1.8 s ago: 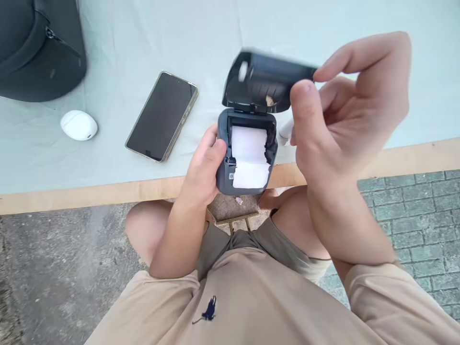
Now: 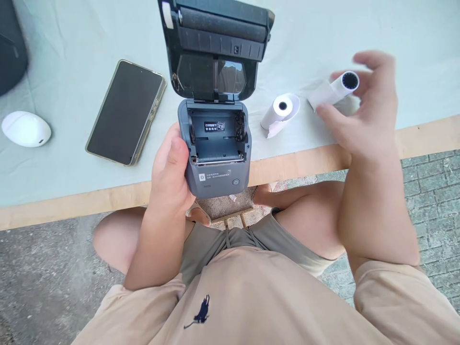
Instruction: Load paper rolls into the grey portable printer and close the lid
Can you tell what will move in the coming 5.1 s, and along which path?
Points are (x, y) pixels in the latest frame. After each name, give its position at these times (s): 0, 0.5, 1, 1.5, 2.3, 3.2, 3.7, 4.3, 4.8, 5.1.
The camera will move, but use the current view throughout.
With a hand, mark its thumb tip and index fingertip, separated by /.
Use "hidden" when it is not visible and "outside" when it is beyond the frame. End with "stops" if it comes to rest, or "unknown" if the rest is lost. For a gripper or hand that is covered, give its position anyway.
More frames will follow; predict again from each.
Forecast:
white paper roll with narrow core: (278, 112) (279, 113) (281, 116) (227, 135) (212, 147) hidden hidden hidden (218, 142) (218, 143)
left hand: (169, 124)/(206, 119) (172, 128)/(205, 120) (169, 128)/(203, 115) (200, 149)/(210, 123) (214, 162)/(199, 118) (188, 163)/(194, 121) (201, 150)/(201, 124) (156, 127)/(196, 120) (187, 135)/(207, 119) (193, 139)/(206, 120)
right hand: (320, 111)/(347, 64) (261, 124)/(271, 95) (274, 140)/(265, 84) (242, 143)/(236, 141) (228, 160)/(238, 98) (224, 176)/(218, 99) (223, 173)/(222, 102) (230, 177)/(217, 95) (265, 65)/(274, 74) (230, 130)/(232, 125)

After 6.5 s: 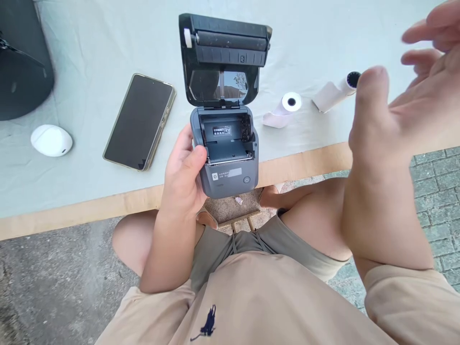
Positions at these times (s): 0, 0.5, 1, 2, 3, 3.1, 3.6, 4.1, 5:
grey portable printer: (226, 149) (227, 150) (226, 147) (227, 151) (224, 153) (225, 156) (216, 147) (213, 150) (230, 152)
thin paper roll with wide black core: (341, 90) (360, 72) (244, 140) (232, 155) hidden hidden hidden hidden (232, 146)
left hand: (201, 139)/(212, 120) (202, 135)/(215, 117) (204, 137)/(212, 119) (230, 170)/(211, 123) (221, 165)/(217, 127) (223, 165)/(218, 128) (169, 130)/(209, 122) (168, 132)/(203, 127) (206, 146)/(223, 132)
right hand: (336, 92)/(366, 45) (356, 83)/(380, 33) (250, 153)/(229, 126) (237, 163)/(244, 106) (231, 169)/(238, 108) (232, 170)/(238, 109) (225, 150)/(233, 94) (230, 153)/(221, 92) (240, 137)/(243, 135)

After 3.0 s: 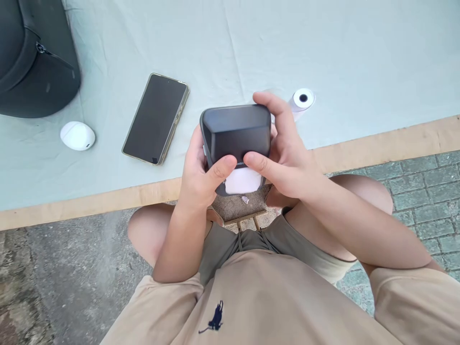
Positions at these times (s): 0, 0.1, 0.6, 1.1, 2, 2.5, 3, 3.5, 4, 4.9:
grey portable printer: (236, 146) (237, 148) (229, 140) (226, 143) (242, 145) (238, 145) stops
thin paper roll with wide black core: hidden hidden hidden hidden (244, 140) (320, 101) (384, 73) (345, 89) stops
white paper roll with narrow core: (300, 103) (300, 103) (300, 103) (300, 103) (300, 103) (300, 103) (300, 103) (300, 103) (310, 99) (244, 133)
left hand: (234, 156)/(229, 121) (236, 157)/(230, 122) (186, 122)/(223, 116) (184, 125)/(216, 121) (219, 138)/(235, 126) (214, 140)/(228, 123) (212, 136)/(228, 122) (213, 136)/(230, 124) (208, 141)/(229, 124) (218, 142)/(226, 123)
right hand: (244, 161)/(251, 102) (245, 161)/(251, 103) (239, 140)/(246, 88) (244, 144)/(234, 86) (253, 129)/(255, 129) (313, 125)/(314, 80) (339, 93)/(357, 74) (355, 92)/(386, 40) (292, 115)/(313, 84) (256, 133)/(247, 132)

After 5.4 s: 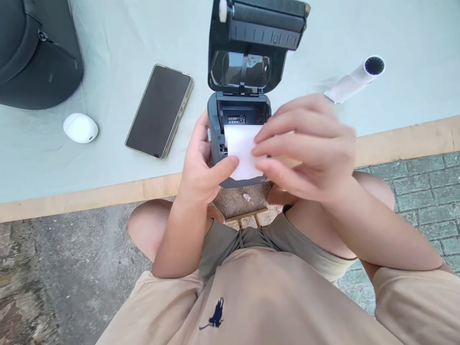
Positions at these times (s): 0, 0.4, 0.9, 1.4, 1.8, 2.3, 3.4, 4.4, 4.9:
thin paper roll with wide black core: (359, 78) (359, 78) (359, 78) (359, 78) (359, 78) (359, 78) (359, 78) (359, 78) (402, 67)
white paper roll with narrow core: (244, 144) (248, 144) hidden hidden hidden hidden (358, 87) (298, 110) (298, 110)
left hand: (241, 157)/(226, 114) (243, 163)/(219, 107) (234, 157)/(221, 105) (237, 146)/(228, 109) (203, 118)/(231, 108) (203, 118)/(228, 115) (209, 122)/(232, 117) (220, 124)/(234, 110) (226, 122)/(238, 107)
right hand: (250, 170)/(255, 157) (275, 122)/(294, 43) (257, 143)/(249, 99) (254, 152)/(252, 108) (269, 144)/(255, 100) (265, 153)/(261, 89) (337, 95)/(327, 72) (359, 87)/(390, 31) (387, 61)/(411, 5)

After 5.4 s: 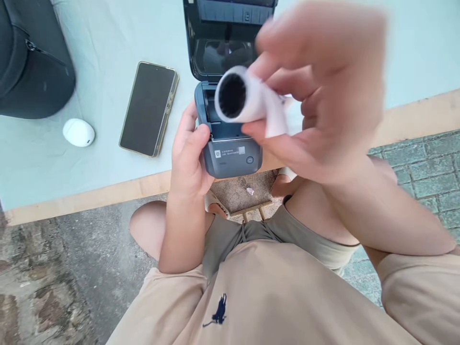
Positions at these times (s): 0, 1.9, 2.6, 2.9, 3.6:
thin paper roll with wide black core: (248, 97) (237, 133) hidden hidden hidden
left hand: (204, 120)/(211, 96) (234, 161)/(212, 96) (217, 148)/(219, 109) (220, 152)/(222, 111) (187, 124)/(221, 115)
right hand: (286, 66)/(276, 44) (278, 98)/(286, 5) (247, 150)/(232, 119) (247, 146)/(234, 101) (252, 141)/(235, 107)

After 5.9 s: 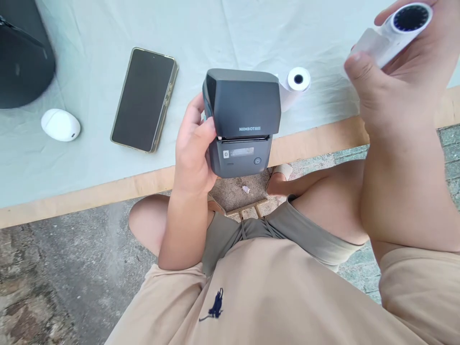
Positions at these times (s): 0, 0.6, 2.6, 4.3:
white paper roll with narrow core: (293, 85) (293, 85) hidden (241, 124)
left hand: (214, 110)/(221, 91) (215, 113)/(221, 92) (213, 106)/(226, 95) (239, 142)/(219, 100)

